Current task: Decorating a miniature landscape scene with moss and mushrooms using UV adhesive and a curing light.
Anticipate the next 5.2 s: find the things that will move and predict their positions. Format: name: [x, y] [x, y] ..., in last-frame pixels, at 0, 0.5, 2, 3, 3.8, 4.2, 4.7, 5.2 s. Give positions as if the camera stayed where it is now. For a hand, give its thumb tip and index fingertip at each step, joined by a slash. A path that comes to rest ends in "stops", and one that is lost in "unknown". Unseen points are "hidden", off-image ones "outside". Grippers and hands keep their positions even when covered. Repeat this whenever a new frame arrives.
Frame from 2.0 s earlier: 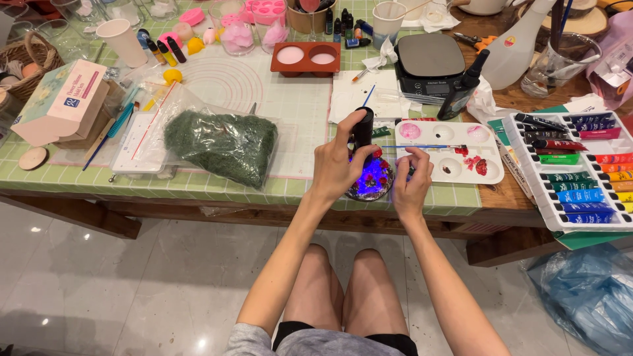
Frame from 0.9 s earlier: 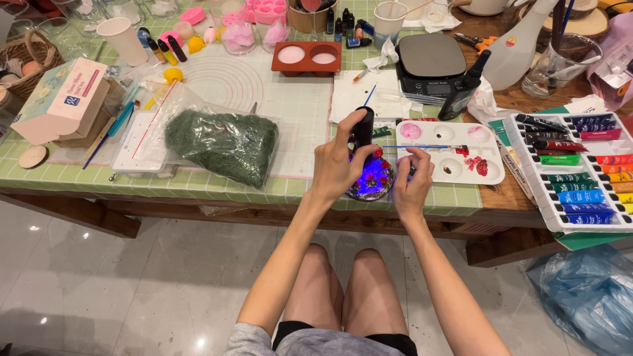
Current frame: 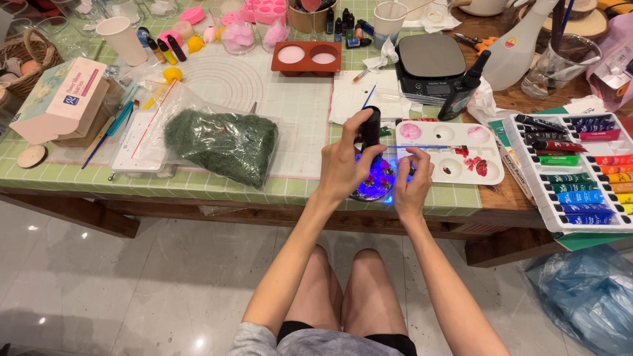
black UV flashlight: [370, 131] [378, 131] [386, 132] stops
left hand: [382, 147]/[365, 110] [389, 146]/[375, 110] [398, 147]/[384, 109] stops

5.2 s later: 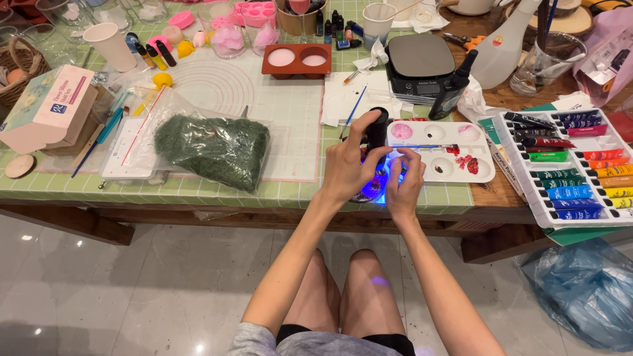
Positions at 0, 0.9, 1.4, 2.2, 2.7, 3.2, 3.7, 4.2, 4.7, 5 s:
left hand: [388, 149]/[374, 112] [394, 148]/[380, 111] [393, 149]/[381, 113] [393, 149]/[380, 114] [393, 148]/[381, 112] [394, 147]/[381, 111] [391, 146]/[376, 104] [386, 143]/[376, 99] [387, 142]/[376, 100] [391, 144]/[380, 102]

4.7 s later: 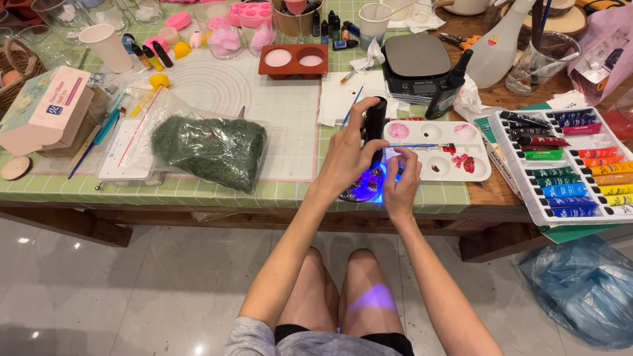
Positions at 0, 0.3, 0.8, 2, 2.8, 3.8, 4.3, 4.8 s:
black UV flashlight: [375, 126] [377, 127] [384, 126] [411, 147] [412, 155] [412, 153] [408, 163] [407, 162]
left hand: [383, 141]/[372, 100] [387, 143]/[376, 101] [390, 145]/[372, 91] [287, 138]/[291, 145] stops
right hand: [393, 159]/[396, 150] [393, 159]/[397, 150] [373, 163]/[393, 136] [387, 156]/[401, 138] [387, 163]/[411, 145] [388, 160]/[407, 148] [383, 169]/[403, 155] [383, 169]/[404, 155]

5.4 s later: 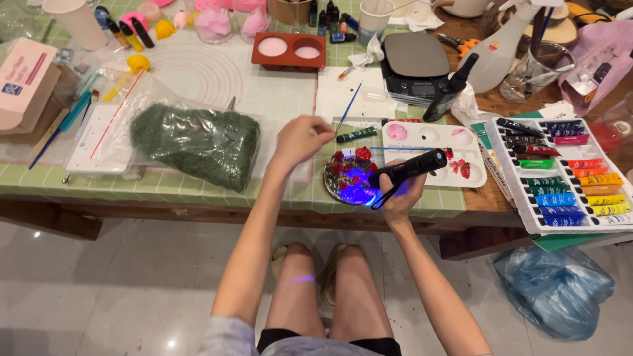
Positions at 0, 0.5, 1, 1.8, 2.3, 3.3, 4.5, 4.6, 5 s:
left hand: [332, 137]/[330, 134] [347, 154]/[343, 141] [346, 154]/[347, 139] stops

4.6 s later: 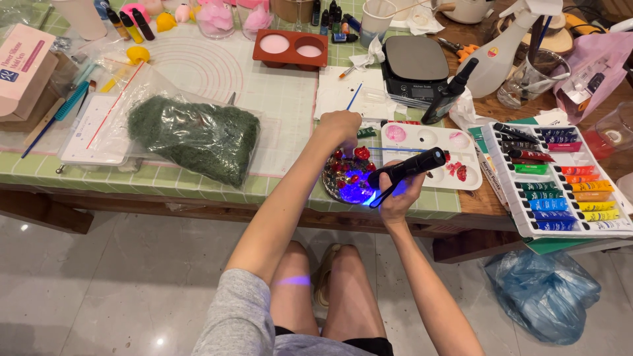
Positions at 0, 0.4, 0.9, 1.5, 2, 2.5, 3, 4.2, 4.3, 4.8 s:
black UV flashlight: [407, 168] [407, 168] [407, 168] [409, 166] [405, 167] [406, 170] [390, 166] [333, 163] [336, 165] [323, 172]
left hand: [347, 156]/[349, 134] [347, 155]/[348, 136] [347, 156]/[348, 137] [317, 112]/[316, 111] [297, 131]/[297, 131] [296, 132]/[296, 133] [302, 130]/[292, 145] [352, 167]/[343, 157] [352, 168]/[345, 160] [338, 172]/[332, 166]
right hand: [383, 174]/[408, 158] [383, 174]/[409, 157] [383, 174]/[409, 157] [385, 172]/[415, 153] [380, 172]/[402, 159] [379, 173]/[396, 162] [362, 173]/[376, 159] [407, 174]/[409, 164] [404, 172]/[403, 167] [397, 172]/[392, 167]

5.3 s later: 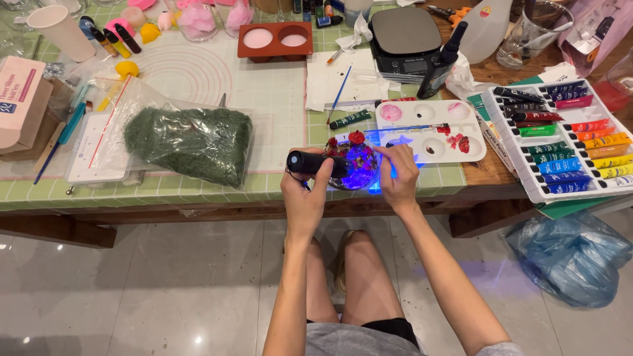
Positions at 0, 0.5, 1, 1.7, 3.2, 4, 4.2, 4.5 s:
right hand: [386, 155]/[377, 149] [386, 157]/[377, 150] [398, 147]/[413, 134] [391, 147]/[394, 143] [361, 173]/[370, 137] [364, 169]/[391, 126] [397, 147]/[423, 124] [402, 141]/[416, 131]

